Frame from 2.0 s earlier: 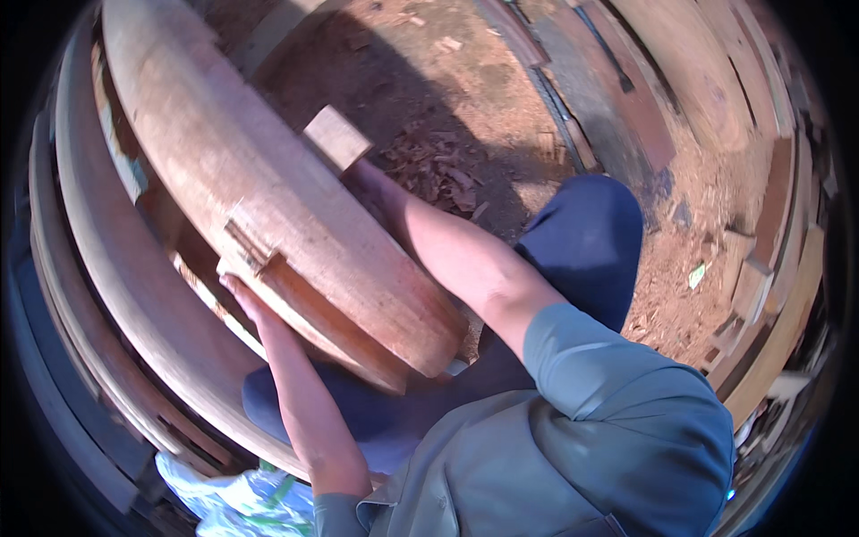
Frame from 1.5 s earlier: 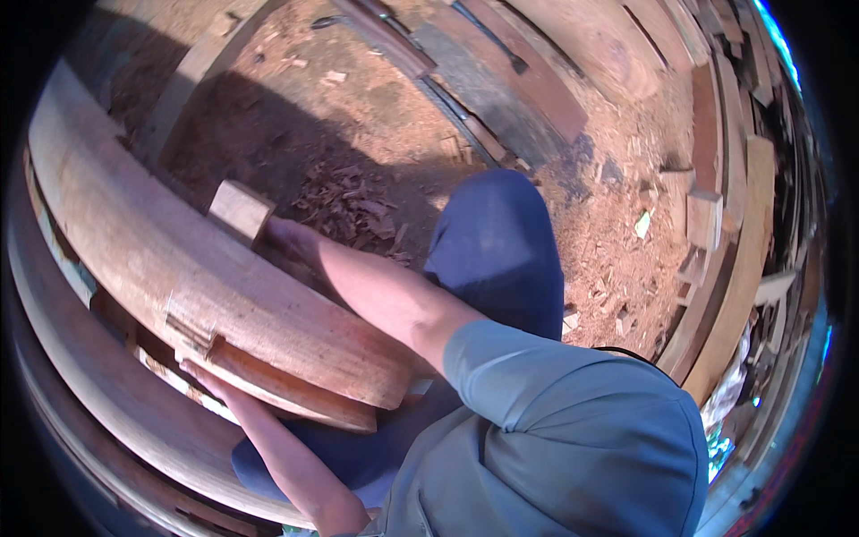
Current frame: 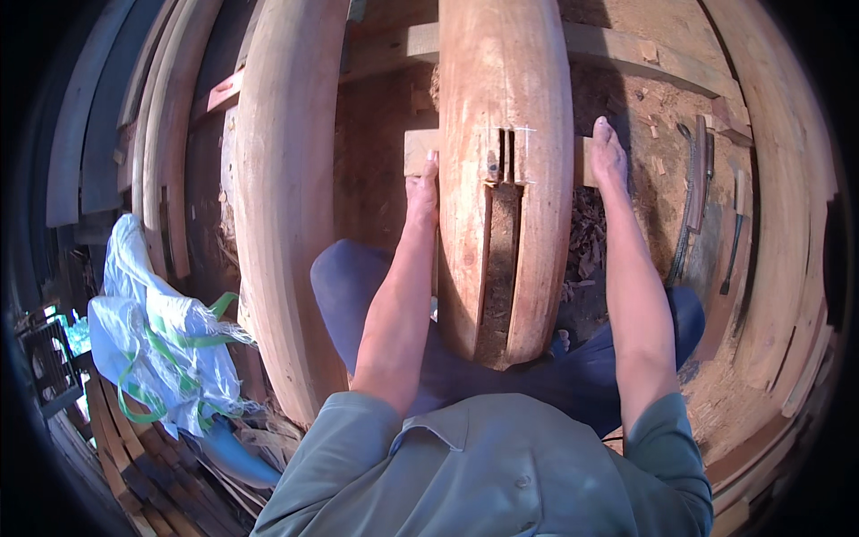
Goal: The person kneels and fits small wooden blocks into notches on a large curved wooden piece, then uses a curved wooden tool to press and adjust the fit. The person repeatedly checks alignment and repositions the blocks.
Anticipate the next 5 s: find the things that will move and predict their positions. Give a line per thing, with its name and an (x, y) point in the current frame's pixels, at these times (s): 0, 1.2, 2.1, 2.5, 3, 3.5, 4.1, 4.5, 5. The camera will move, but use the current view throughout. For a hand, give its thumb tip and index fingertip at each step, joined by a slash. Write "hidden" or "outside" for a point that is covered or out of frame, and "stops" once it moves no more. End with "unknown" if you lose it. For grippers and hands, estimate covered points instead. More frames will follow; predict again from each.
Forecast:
large slotted wooden log: (505, 134) (510, 126) (512, 125) (525, 118) (540, 131) (565, 143) (520, 166) (518, 172) (512, 167)
square wooden block: (499, 157) (506, 148) (462, 142) (483, 132) (518, 127) (559, 129) (530, 131) stops
left hand: (435, 152)/(435, 149) (431, 144)/(430, 148) (438, 147)/(447, 153) (466, 156)/(463, 157) (510, 156)/(490, 146) (552, 179)/(525, 148) (557, 201)/(515, 147) (553, 209)/(519, 155) (545, 215)/(510, 170)
right hand: (601, 116)/(606, 125) (611, 139)/(620, 143) (595, 168)/(580, 165) (615, 172)/(589, 171) (636, 181)/(600, 179) (653, 188)/(616, 179) (531, 123)/(572, 74) (511, 142)/(519, 86) (509, 142)/(525, 89)

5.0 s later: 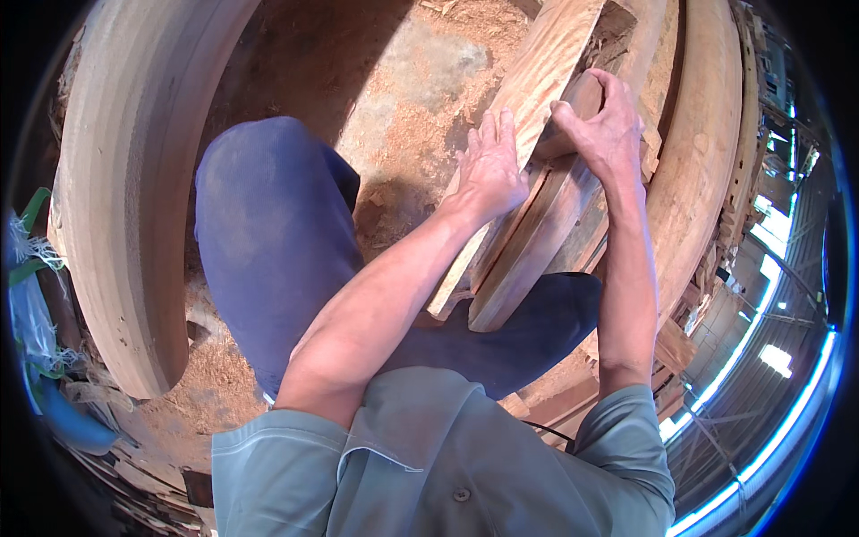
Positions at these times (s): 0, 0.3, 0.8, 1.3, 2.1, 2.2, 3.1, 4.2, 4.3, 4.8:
square wooden block: (577, 110) (573, 105) (579, 108) (581, 106) (585, 118) (585, 120) (582, 109) (596, 124) stops
thin wooden shim: hidden hidden hidden hidden hidden hidden (421, 93) (554, 79) (559, 77) (576, 88)
left hand: (518, 175)/(498, 112) (526, 171)/(512, 108) (540, 171)/(539, 105) (533, 172)/(543, 110) (414, 111)/(408, 108) (407, 156)/(402, 151) (405, 90)/(401, 86) (557, 69)/(552, 49) (569, 73)/(564, 54) (596, 79)/(587, 66)
right hand: (559, 103)/(594, 71) (556, 105)/(592, 72) (539, 145)/(617, 73) (539, 110)/(594, 73) (566, 110)/(626, 92) (566, 108)/(627, 92) (548, 113)/(615, 88) (564, 125)/(628, 106) stops

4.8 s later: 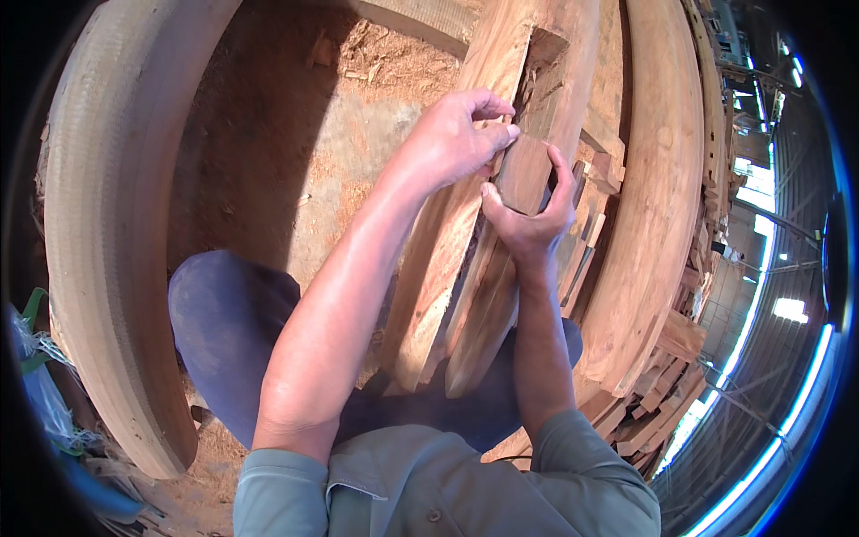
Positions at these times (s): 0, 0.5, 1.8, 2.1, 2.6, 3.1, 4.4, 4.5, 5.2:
square wooden block: (525, 175) (525, 174) (527, 174) (518, 170) (485, 162) (453, 143) (479, 162) (482, 164) (514, 162)
thin wooden shim: (499, 145) (501, 146) (500, 150) (497, 146) (462, 133) (440, 110) (454, 135) (458, 138) hidden
dark wooden mallet bar: (567, 206) (567, 206) (567, 206) (567, 206) (567, 206) (566, 211) (639, 213) (661, 214) (531, 6)
left hand: (518, 130)/(509, 114) (498, 174)/(513, 117) (504, 177)/(503, 115) (513, 179)/(489, 125) (487, 168)/(453, 138) (447, 146)/(434, 112) (485, 174)/(457, 150) (491, 177)/(462, 150) (527, 180)/(478, 137)
right hand: (489, 185)/(553, 146) (487, 184)/(556, 146) (477, 191)/(552, 148) (472, 195)/(546, 148) (580, 250)/(596, 237) (538, 245)/(543, 252) (615, 238)/(618, 220) (641, 234)/(644, 214) (480, 50)/(499, 13)

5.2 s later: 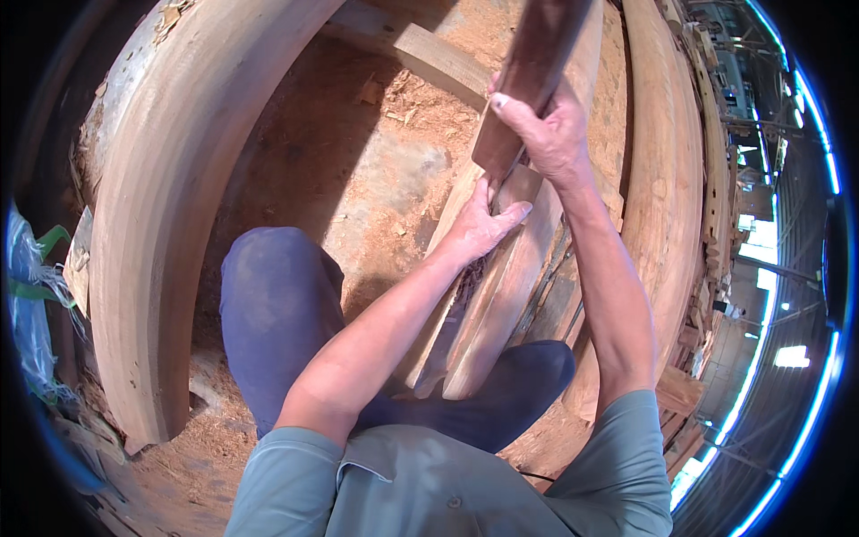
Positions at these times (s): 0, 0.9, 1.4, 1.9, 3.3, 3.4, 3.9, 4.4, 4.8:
dark wooden mallet bar: (533, 67) (589, 74) (584, 82) (647, 95) (541, 80) (541, 72) (533, 74) (606, 127) (538, 200)
left hand: (527, 204)/(490, 172) (534, 204)/(493, 165) (534, 205)/(494, 173) (531, 206)/(492, 170) (529, 210)/(487, 173) (527, 208)/(484, 170) (527, 210)/(485, 172) (521, 236)/(473, 181) (524, 243)/(484, 189)
right hand: (495, 95)/(509, 72) (522, 103)/(526, 78) (509, 115)/(513, 90) (584, 81)/(598, 63) (515, 62)/(516, 58) (524, 31)/(531, 29) (499, 56)/(517, 36) (581, 146)/(608, 77) (578, 242)/(545, 180)

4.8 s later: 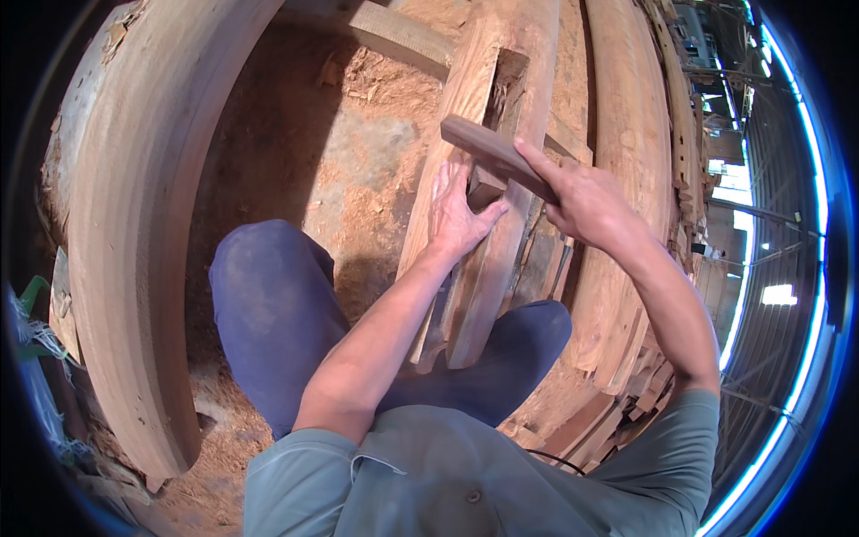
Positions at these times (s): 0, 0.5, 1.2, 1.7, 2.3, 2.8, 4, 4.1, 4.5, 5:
dark wooden mallet bar: (517, 164) (506, 121) (507, 123) (535, 97) (624, 155) (641, 258) (502, 159) (497, 146) (665, 142) (562, 148)
left hand: (505, 207)/(459, 159) (502, 207)/(458, 156) (504, 209)/(465, 157) (503, 204)/(462, 156) (502, 201)/(468, 166) (529, 215)/(515, 200) (456, 259)/(428, 221) (455, 259)/(430, 222) (439, 260)/(421, 219) (458, 259)/(427, 220)
right hand: (561, 201)/(523, 144) (561, 156)/(516, 95) (560, 156)/(514, 100) (544, 139)/(533, 52) (595, 192)/(613, 154) (666, 285)/(689, 259) (550, 217)/(560, 191) (542, 202)/(557, 178) (652, 108)/(639, 105) (561, 215)/(575, 203)

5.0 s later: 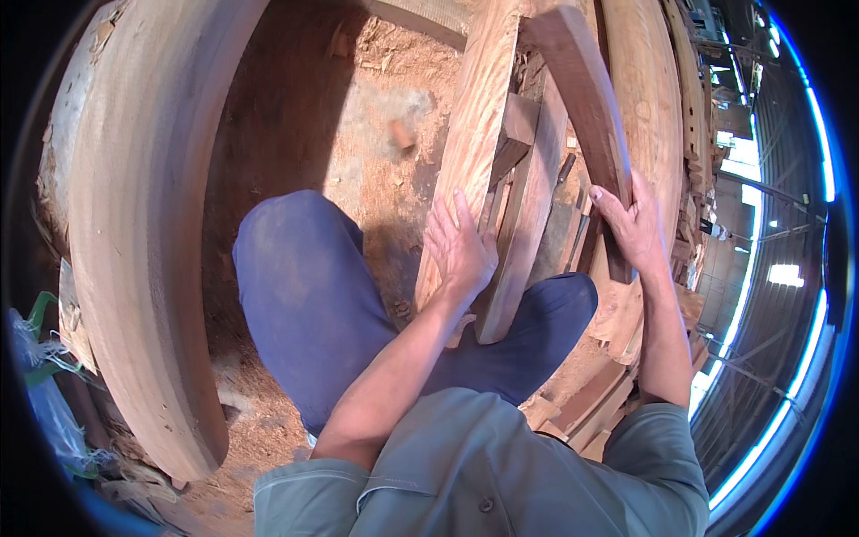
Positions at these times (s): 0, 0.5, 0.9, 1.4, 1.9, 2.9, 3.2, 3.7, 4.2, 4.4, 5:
square wooden block: (517, 128) (517, 128) (529, 139) (538, 131) (545, 132) (538, 140) (546, 136) (545, 127) (546, 135) (544, 136) (535, 136)
dark wooden mallet bar: (595, 121) (550, 240) (551, 224) (556, 223) (552, 222) (560, 223) (546, 254) (468, 326) (437, 331) (432, 337) hidden
left hand: (485, 231)/(452, 192) (499, 152)/(509, 79) (491, 160)/(508, 105) (505, 147)/(522, 98) (511, 134)/(527, 94) (542, 99)/(525, 94) (525, 96)/(524, 101) (512, 89)/(505, 93) (530, 94)/(526, 109) (530, 95)/(526, 109) (513, 89)/(530, 105)
right hand: (595, 190)/(606, 177) (531, 262)/(533, 261) (517, 261)/(539, 255) (517, 262)/(548, 253) (516, 262)/(549, 251) (540, 250)/(546, 237) (525, 290)/(538, 275) (494, 377)/(505, 338) (474, 377)/(475, 345) (471, 375)/(470, 353) (516, 110)/(561, 91)

